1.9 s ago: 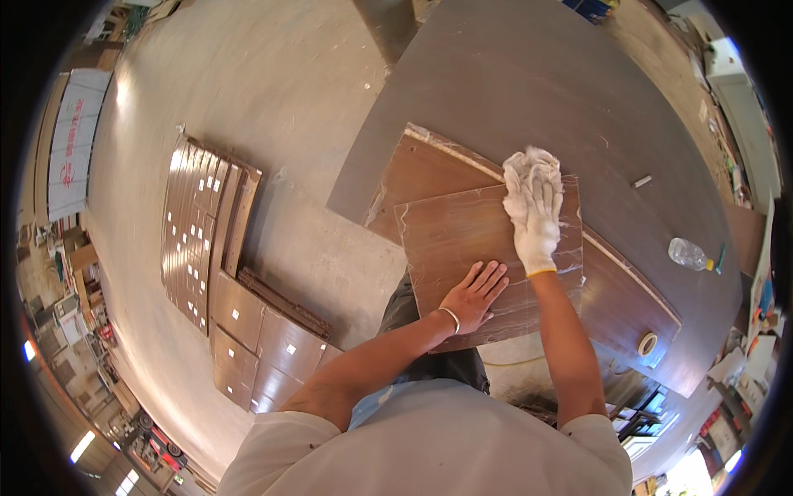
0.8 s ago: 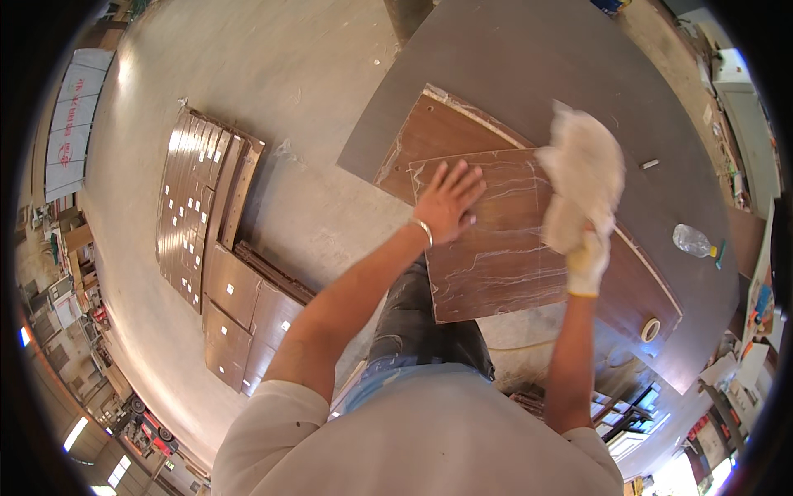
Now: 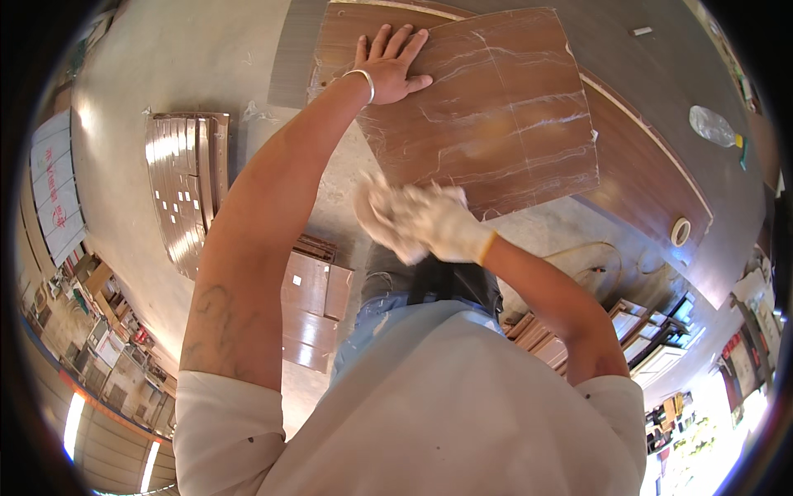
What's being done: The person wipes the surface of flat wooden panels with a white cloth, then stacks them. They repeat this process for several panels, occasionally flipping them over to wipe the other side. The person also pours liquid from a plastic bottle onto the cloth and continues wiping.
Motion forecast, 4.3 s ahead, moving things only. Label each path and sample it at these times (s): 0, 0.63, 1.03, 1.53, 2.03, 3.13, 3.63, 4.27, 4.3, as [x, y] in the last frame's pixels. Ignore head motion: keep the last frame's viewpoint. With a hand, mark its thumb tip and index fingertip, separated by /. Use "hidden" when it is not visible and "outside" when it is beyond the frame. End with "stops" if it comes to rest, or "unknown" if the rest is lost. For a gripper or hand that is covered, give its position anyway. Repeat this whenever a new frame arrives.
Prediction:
white cloth: [394, 216] [411, 223] [482, 167] [535, 10] [559, 41] [442, 101] stops
small square wooden panel: [481, 114] [495, 113] [493, 118] [473, 119] [452, 106] [459, 113] [464, 110] [464, 117] [465, 117]
left hand: [428, 76]/[424, 32] [409, 78]/[407, 27] [403, 81]/[404, 27] [428, 89]/[426, 45] [434, 87]/[421, 49] [472, 83]/[468, 55] [475, 81]/[472, 55] [476, 85]/[478, 63] [476, 85]/[479, 63]
right hand: [417, 233]/[390, 217] [429, 243]/[421, 217] [492, 200]/[499, 173] [516, 45]/[532, 19] [548, 85]/[557, 54] [370, 59]/[371, 62] stops

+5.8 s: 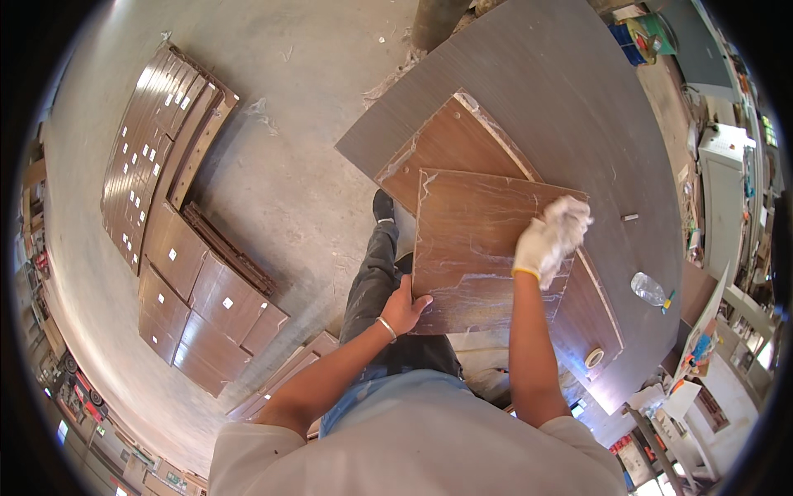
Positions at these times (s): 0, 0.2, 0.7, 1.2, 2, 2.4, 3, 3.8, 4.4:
white cloth: [565, 223] [443, 162] [463, 305] [460, 308] [578, 361] [500, 387] [252, 388] [240, 239] [208, 179]
small square wooden panel: [493, 252] [498, 256] [498, 254] [518, 258] [538, 386] outside [166, 401] [132, 297] [150, 259]
left hand: [428, 298]/[412, 277] [424, 296]/[411, 279] [413, 290]/[413, 282] [410, 259]/[414, 260] [454, 290]/[455, 274] [391, 373]/[393, 352] [224, 352]/[220, 344] [174, 267]/[168, 269] [208, 233]/[194, 240]
right hand: [529, 220]/[553, 208] [420, 189]/[424, 157] [461, 309]/[459, 291] [460, 311]/[461, 299] [568, 336]/[574, 329] [541, 337]/[549, 305] [283, 340]/[276, 318] [289, 193]/[295, 187] [257, 137]/[264, 141]

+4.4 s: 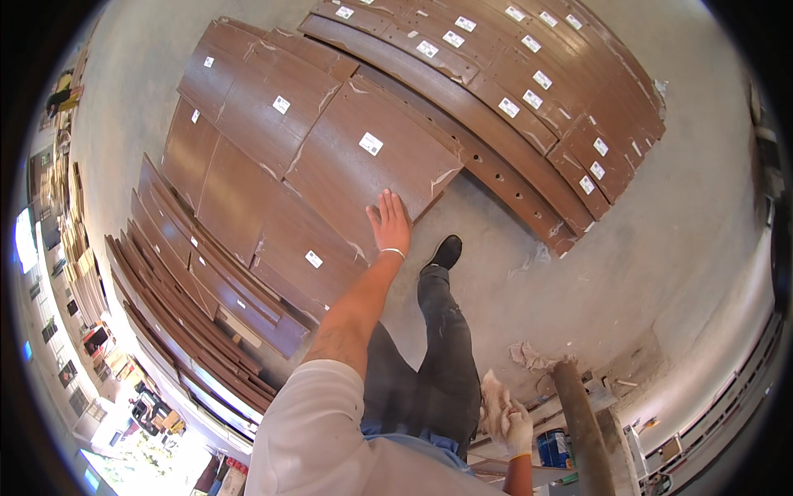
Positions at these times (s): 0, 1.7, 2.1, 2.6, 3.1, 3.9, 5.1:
white cloth: [496, 403] [422, 494] outside [368, 495] outside [328, 482] [376, 487]
small square wooden panel: [372, 164] [345, 216] hidden hidden hidden hidden hidden
roll of masking tape: [366, 495] [366, 495] [366, 495] [366, 495] [366, 495] outside outside
left hand: [407, 221]/[395, 193] [352, 334]/[354, 323] [429, 473]/[434, 470] [372, 495]/[378, 491] outside [388, 489]/[390, 490] [402, 481]/[410, 483]
right hand: [513, 413]/[510, 400] outside outside outside outside/[366, 495] [323, 485]/[330, 479] [365, 487]/[372, 490]

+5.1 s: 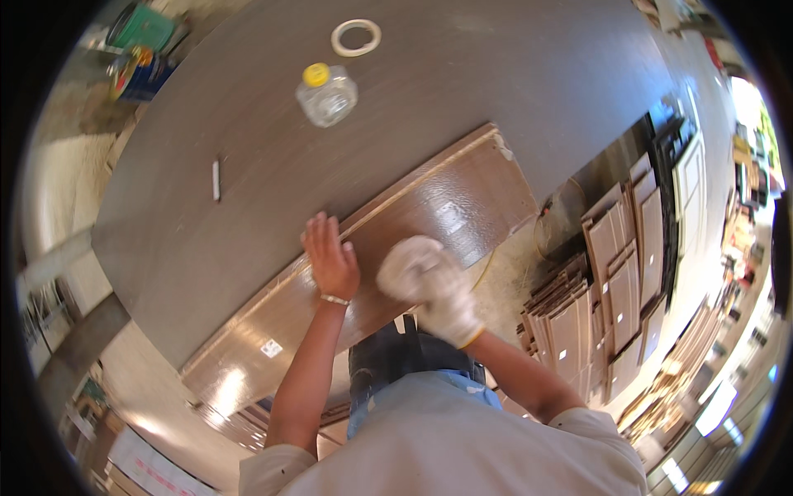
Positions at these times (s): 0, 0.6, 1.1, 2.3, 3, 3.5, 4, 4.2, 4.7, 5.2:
white cloth: [411, 267] [507, 195] [526, 178] [488, 190] [540, 223] [463, 169] [365, 207] [485, 116] [351, 198] [201, 336]
long wooden panel: [365, 279] [365, 279] [365, 279] [365, 279] [365, 279] [365, 279] [365, 279] [331, 293] [278, 332] [230, 385]
clear plastic bottle with yellow cap: [326, 94] [326, 94] [326, 94] [485, 117] [357, 130] [340, 134] stops
left hand: [347, 242]/[331, 218] [325, 245]/[304, 226] [325, 246]/[305, 227] [464, 134]/[478, 129] [351, 150]/[319, 124] [293, 322]/[266, 315] [296, 320]/[270, 311] [304, 318]/[275, 307] [324, 306]/[294, 293] [274, 362]/[252, 354]
right hand: [426, 301]/[420, 276] [496, 225]/[507, 206] [501, 202]/[522, 185] [514, 201]/[496, 173] [530, 237]/[538, 216] [454, 189]/[460, 166] [398, 185]/[399, 162] [478, 138]/[479, 116] [362, 221]/[342, 199] [222, 345]/[200, 342]

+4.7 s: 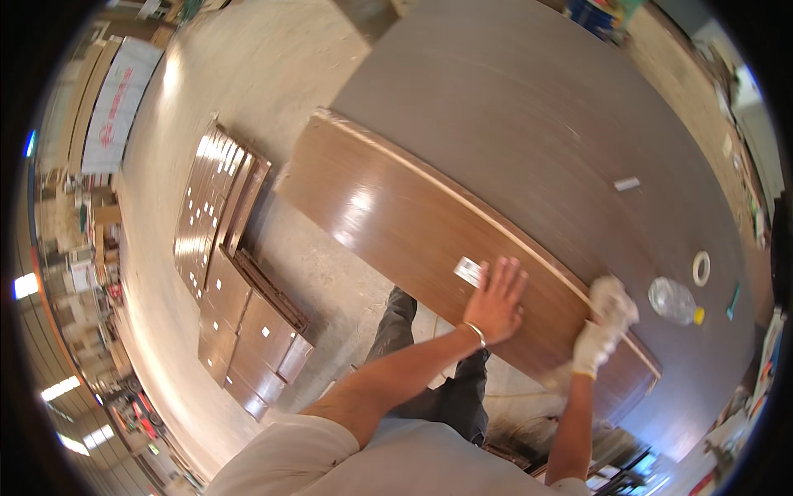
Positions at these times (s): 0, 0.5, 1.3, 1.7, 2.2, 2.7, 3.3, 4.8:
white cloth: [612, 304] [399, 143] [293, 193] [292, 187] [421, 289] [383, 254] [561, 316] [312, 172]
long wooden panel: [458, 258] [387, 216] stops
left hand: [517, 309]/[523, 274] [414, 260]/[406, 224] [427, 252]/[422, 218] [421, 254]/[418, 220] [335, 332]/[344, 314] [386, 185]/[393, 156] [372, 174]/[376, 144] [284, 214]/[288, 195]
right hand: [593, 316]/[611, 297] [392, 173]/[390, 142] [303, 209]/[297, 203] [301, 210]/[289, 196] [409, 303]/[402, 290] [375, 284]/[374, 265] [538, 328]/[552, 317] [315, 197]/[311, 174]

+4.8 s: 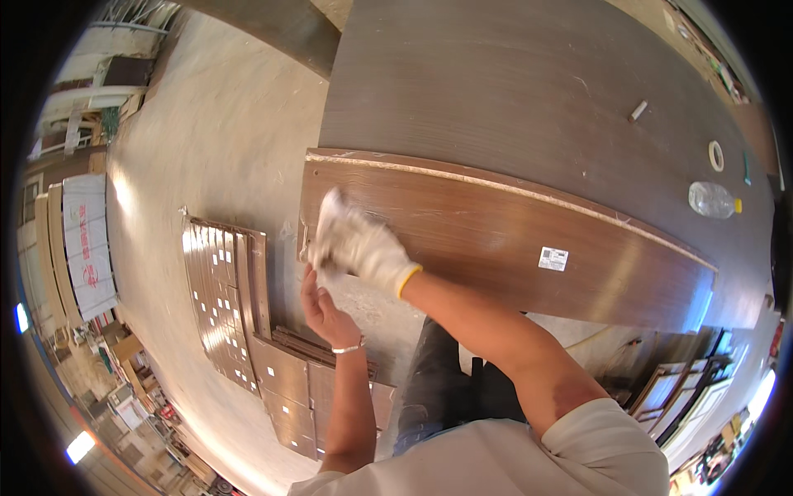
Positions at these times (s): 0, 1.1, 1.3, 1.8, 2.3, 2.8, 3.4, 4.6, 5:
white cloth: [335, 231] [642, 307] [682, 347] [570, 394] [629, 367] [570, 404] [578, 389] [704, 300] [712, 277]
long wooden panel: [520, 242] [520, 242] [557, 216] [540, 275] [583, 232] [566, 249] [570, 247] [599, 268] [591, 275]
left hand: [324, 289]/[319, 267] [549, 283]/[582, 262] [543, 279]/[571, 255] [534, 336]/[565, 310] [639, 273]/[614, 240] [606, 227]/[563, 211] [574, 211]/[547, 196] [572, 246]/[557, 210] [575, 255]/[567, 218]
right hand: [350, 256]/[334, 234] [629, 325]/[634, 317] [681, 345]/[684, 338] [578, 386]/[583, 373] [625, 373]/[634, 359] [572, 405]/[582, 391] [578, 394]/[584, 384] [692, 296]/[704, 294] [696, 281]/[702, 276]

